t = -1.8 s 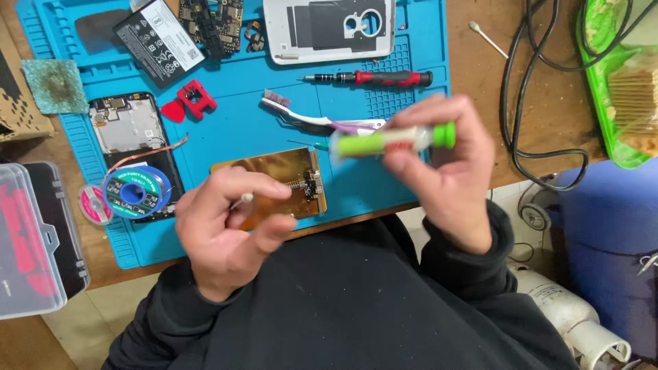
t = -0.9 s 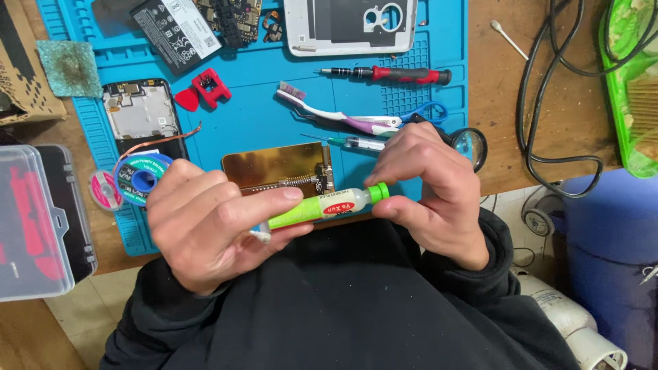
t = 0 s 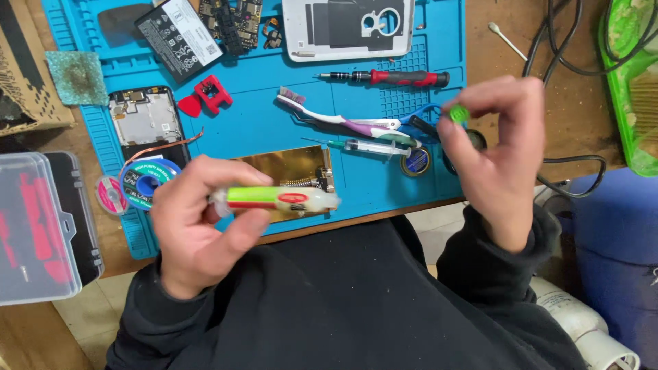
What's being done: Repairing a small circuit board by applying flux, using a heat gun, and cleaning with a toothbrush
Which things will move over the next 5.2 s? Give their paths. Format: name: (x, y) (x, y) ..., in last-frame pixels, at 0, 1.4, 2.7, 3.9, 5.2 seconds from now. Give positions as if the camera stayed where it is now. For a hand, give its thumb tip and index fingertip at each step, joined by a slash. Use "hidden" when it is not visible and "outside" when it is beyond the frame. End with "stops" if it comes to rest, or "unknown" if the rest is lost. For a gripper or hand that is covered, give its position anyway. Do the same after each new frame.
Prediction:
flux syringe with green label: (276, 199) (229, 159) (210, 189) (283, 188) (296, 189)
small green cap: (459, 114) (448, 99) stops
white cotton swab: hidden (191, 182) (175, 172) (224, 208) (239, 211)
black curved tweezers: (327, 127) (289, 137) (374, 219) hidden hidden
left hand: (264, 208)/(258, 183) (234, 192)/(235, 184) (254, 195)/(239, 170) (294, 234)/(277, 192) (306, 233)/(288, 192)
right hand: (447, 111)/(466, 108) (313, 130)/(324, 129) (403, 188)/(440, 173) (320, 221)/(325, 229) (327, 219)/(335, 227)

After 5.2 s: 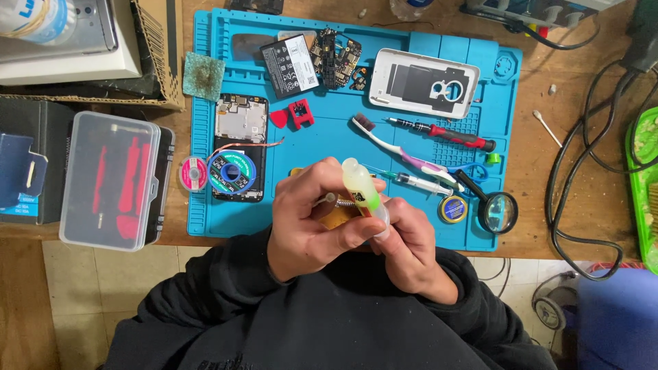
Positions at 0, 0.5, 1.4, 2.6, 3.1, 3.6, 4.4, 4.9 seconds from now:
flux syringe with green label: (366, 195) (364, 191) (363, 191) (364, 187) (422, 185) (441, 208) (437, 205) (433, 142)
white cotton swab: (327, 198) (328, 196) (328, 196) (322, 186) (320, 187) (357, 215) (368, 214) (334, 202)
left hand: (379, 227)/(367, 193) (379, 225)/(364, 192) (379, 225)/(362, 196) (361, 206)/(349, 171) (322, 187)/(331, 185) (355, 216)/(349, 204) (360, 218)/(359, 204) (345, 203)/(339, 196)
right hand: (381, 228)/(381, 239) (380, 227)/(381, 237) (380, 227)/(380, 236) (387, 214)/(388, 189) (447, 197)/(450, 180) (482, 213)/(484, 199) (473, 214)/(481, 200) (421, 170)/(444, 148)

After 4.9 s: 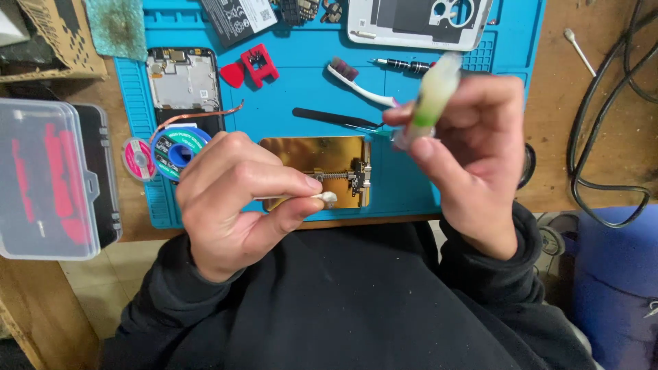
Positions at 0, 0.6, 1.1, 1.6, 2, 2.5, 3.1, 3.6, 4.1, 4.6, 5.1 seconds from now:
flux syringe with green label: (432, 101) (337, 77) (316, 77) (311, 79) stops
white cotton swab: (303, 197) (278, 189) (261, 178) (281, 198) (341, 207) (387, 187) (410, 182) (401, 202) (391, 221) (388, 199) (380, 194)
left hand: (317, 199)/(310, 185) (262, 188)/(280, 180) (256, 185)/(260, 177) (277, 200)/(271, 193) (341, 227)/(338, 207) (341, 229)/(331, 176) (328, 217)/(319, 144) (310, 213)/(324, 142) (311, 203)/(310, 159) (307, 218)/(305, 140) (317, 190)/(304, 148)
right hand: (417, 138)/(448, 104) (322, 92)/(337, 70) (308, 94)/(336, 75) (331, 112)/(357, 73) (359, 228)/(359, 206) (390, 199)/(395, 192) (414, 183)/(421, 180) (410, 205)/(412, 199) (399, 220)/(397, 217) (394, 201)/(398, 196) (383, 195)/(389, 191)

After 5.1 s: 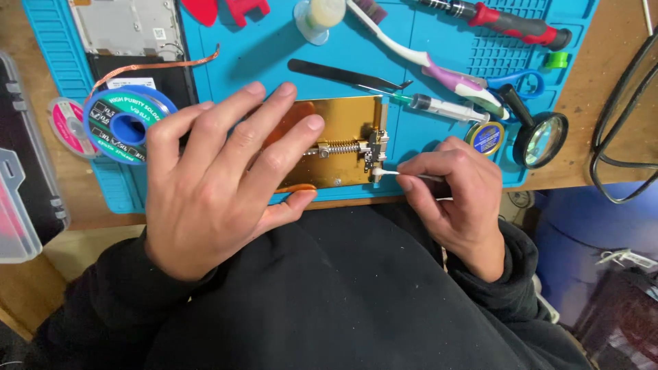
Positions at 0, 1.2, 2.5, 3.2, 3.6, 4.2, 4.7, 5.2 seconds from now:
white cotton swab: (399, 174) (393, 176) (395, 174) (388, 174) (388, 176) (466, 176) (637, 73) outside
left hand: (322, 168)/(311, 117) (308, 157)/(314, 142) (304, 159)/(316, 144) (302, 159)/(317, 141) (301, 158)/(315, 141) (321, 184)/(316, 146) (437, 257)/(442, 240) (421, 298)/(415, 256)
right hand: (404, 175)/(408, 169) (396, 170)/(402, 173) (399, 167)/(405, 174) (393, 166)/(402, 176) (392, 169)/(401, 177) (493, 189)/(474, 175) (638, 104)/(628, 121) (603, 17)/(629, 30)

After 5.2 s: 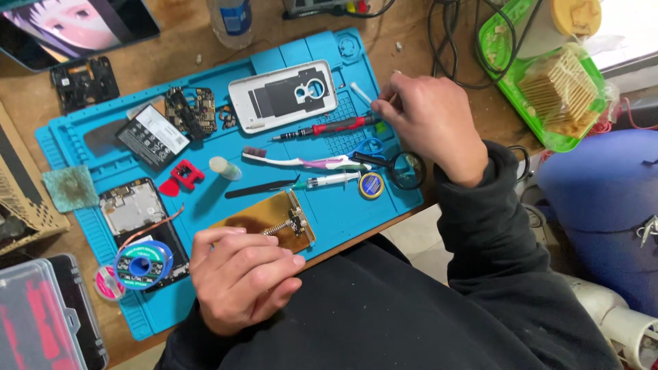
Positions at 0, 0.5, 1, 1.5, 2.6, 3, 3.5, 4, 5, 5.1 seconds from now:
black heat gun: hidden outside outside outside (325, 179) (288, 160) (346, 193) (431, 189) hidden hidden
left hand: (298, 280)/(300, 262) (270, 285)/(267, 272) (286, 269)/(284, 260) (285, 278)/(286, 259) (390, 323)/(397, 222) (385, 336)/(380, 196) outside/(426, 238) (394, 339)/(417, 253) (241, 193)/(235, 210) (240, 190)/(233, 213)
right hand: (374, 106)/(392, 105) (464, 3)/outside outside (443, 4)/outside (379, 264)/(382, 195) (447, 334)/(449, 313) (394, 292)/(353, 224) (507, 231)/(463, 228) (523, 218)/(495, 217) (524, 218)/(496, 218)

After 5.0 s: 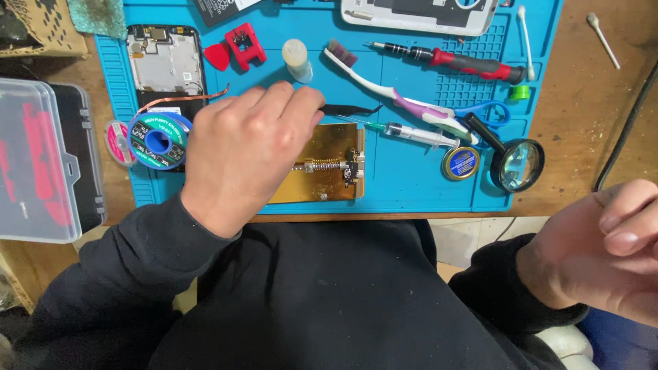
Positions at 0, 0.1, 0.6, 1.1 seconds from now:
black curved tweezers: (337, 110) (336, 108) (331, 127) (283, 187)
left hand: (313, 98)/(299, 117) (313, 93)/(296, 121) (303, 113)/(303, 131) (274, 183)/(260, 175)
right hand: outside/(615, 276) outside/(619, 279) outside outside/(641, 245)

